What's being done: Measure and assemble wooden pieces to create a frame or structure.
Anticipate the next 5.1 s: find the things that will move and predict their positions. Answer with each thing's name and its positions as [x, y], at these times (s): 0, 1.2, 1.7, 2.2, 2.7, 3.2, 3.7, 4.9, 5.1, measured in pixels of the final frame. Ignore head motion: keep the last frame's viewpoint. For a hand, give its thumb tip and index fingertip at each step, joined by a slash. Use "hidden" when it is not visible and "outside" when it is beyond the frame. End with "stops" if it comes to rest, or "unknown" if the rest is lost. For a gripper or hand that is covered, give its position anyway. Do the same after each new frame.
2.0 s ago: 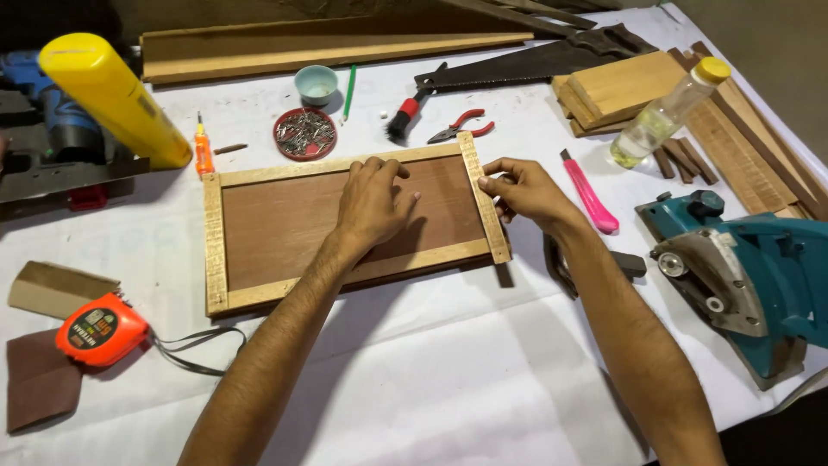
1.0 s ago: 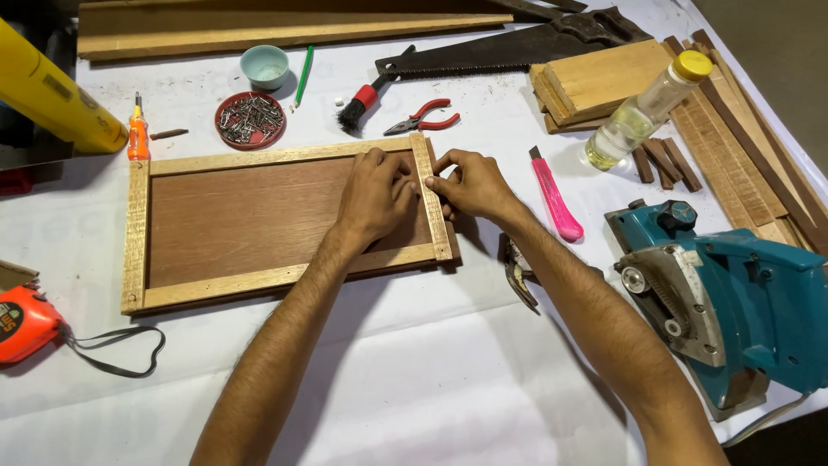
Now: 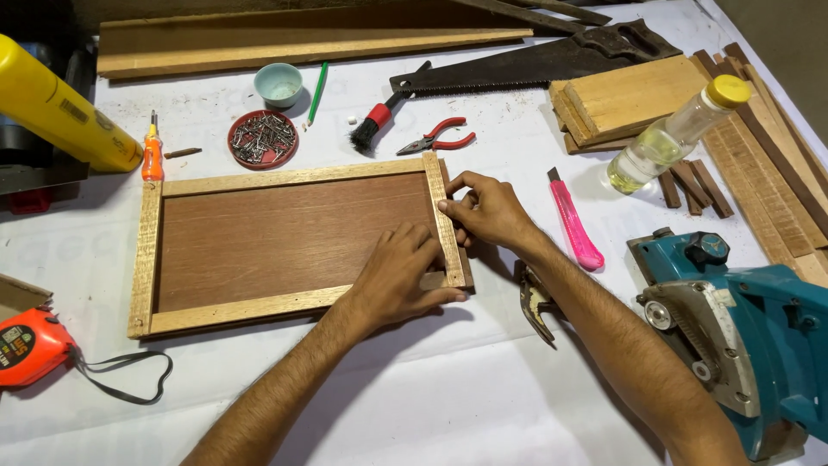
left hand: [463, 303]/[453, 244] [416, 174]/[415, 154] [417, 172]/[417, 154] [417, 171]/[417, 154] [418, 172]/[414, 151] [448, 295]/[429, 250] [446, 295]/[432, 258] [429, 205]/[415, 169] [429, 203]/[416, 170]

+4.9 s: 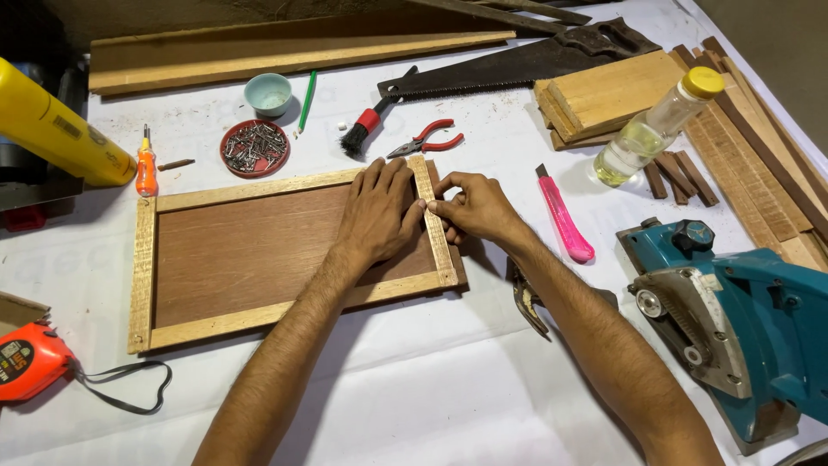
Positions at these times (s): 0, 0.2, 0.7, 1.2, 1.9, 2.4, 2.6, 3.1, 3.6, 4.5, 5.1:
light wooden strip frame: [292, 251] [293, 250] [294, 250] [292, 253] [283, 230] stops
claw hammer with black grip: [554, 299] [554, 299] [554, 299] [554, 299] [554, 299] [554, 299] [554, 299] [554, 299] [554, 299] [554, 299] [533, 225]
small metal nail: hidden hidden hidden hidden hidden hidden hidden hidden [187, 50] [432, 144] [447, 153]
left hand: [422, 204]/[407, 169] [422, 202]/[408, 170] [422, 204]/[406, 173] [421, 208]/[401, 174] [235, 146]/[222, 134] [246, 126]/[244, 115] [254, 126]/[249, 117] [245, 132]/[244, 115] [181, 52]/[190, 48] [431, 148]/[437, 145] [447, 153]/[451, 156]
right hand: [434, 206]/[436, 197] [434, 205]/[435, 198] [435, 204]/[435, 198] [431, 210]/[437, 200] [323, 147]/[335, 143] [285, 140]/[295, 142] [291, 142]/[302, 144] [286, 138]/[297, 146] [242, 114]/[255, 124] [477, 172]/[474, 174] [549, 245]/[543, 215]

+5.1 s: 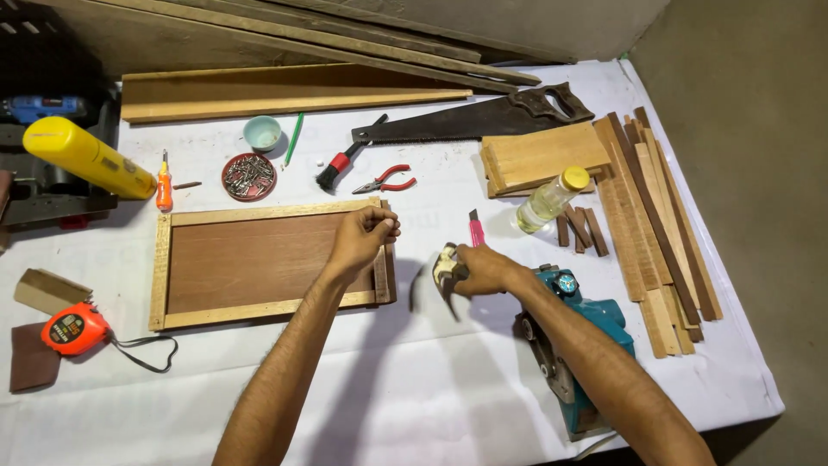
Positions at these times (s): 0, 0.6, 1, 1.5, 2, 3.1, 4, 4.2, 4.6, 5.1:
claw hammer with black grip: [461, 271] [449, 191] [436, 197] [437, 197] [429, 198] [393, 189] [405, 184] [407, 184] [404, 187] [389, 197]
small metal nail: [392, 220] [365, 193] [369, 195] [370, 195] [369, 195] [367, 193] [369, 195] [369, 195] [369, 195] hidden
left hand: [390, 222]/[396, 221] [359, 194]/[361, 193] [368, 193]/[367, 194] [370, 193]/[368, 195] [368, 192]/[367, 194] [367, 195]/[361, 192] [373, 208]/[359, 194] stops
right hand: [462, 293]/[465, 267] [435, 192]/[437, 197] [425, 200]/[423, 205] [424, 202]/[424, 207] [417, 203]/[419, 211] [380, 191]/[391, 199] [393, 185]/[403, 203] [396, 186]/[406, 205] [391, 189]/[403, 208] [375, 199]/[382, 208]

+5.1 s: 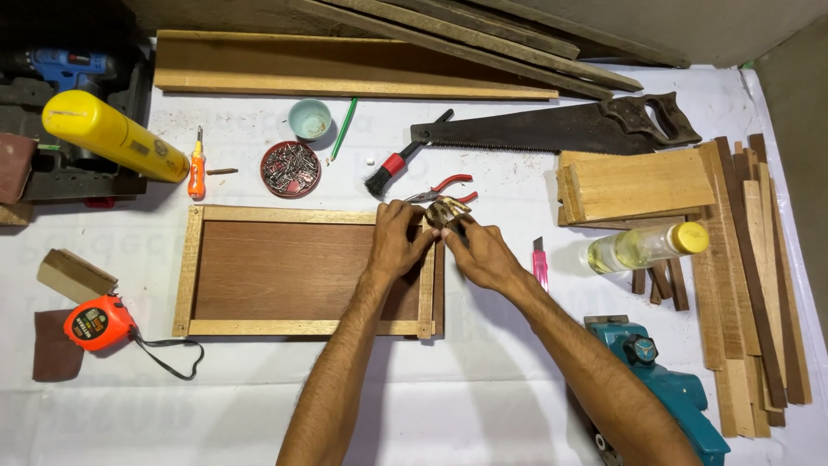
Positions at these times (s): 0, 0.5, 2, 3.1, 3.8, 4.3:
claw hammer with black grip: [458, 225] [454, 222] [494, 255] stops
orange tape measure: [98, 324] [98, 324] [98, 324] [107, 303] [189, 301] [228, 277]
left hand: [438, 233]/[422, 213] [439, 233]/[424, 212] [381, 267]/[376, 252] [100, 334]/[56, 295] [170, 342]/[132, 295] [140, 319]/[182, 297]
right hand: [446, 232]/[450, 240] [446, 226]/[450, 227] [430, 277]/[432, 267] [65, 322]/[78, 295] [115, 351]/[144, 288] [212, 255]/[174, 260]

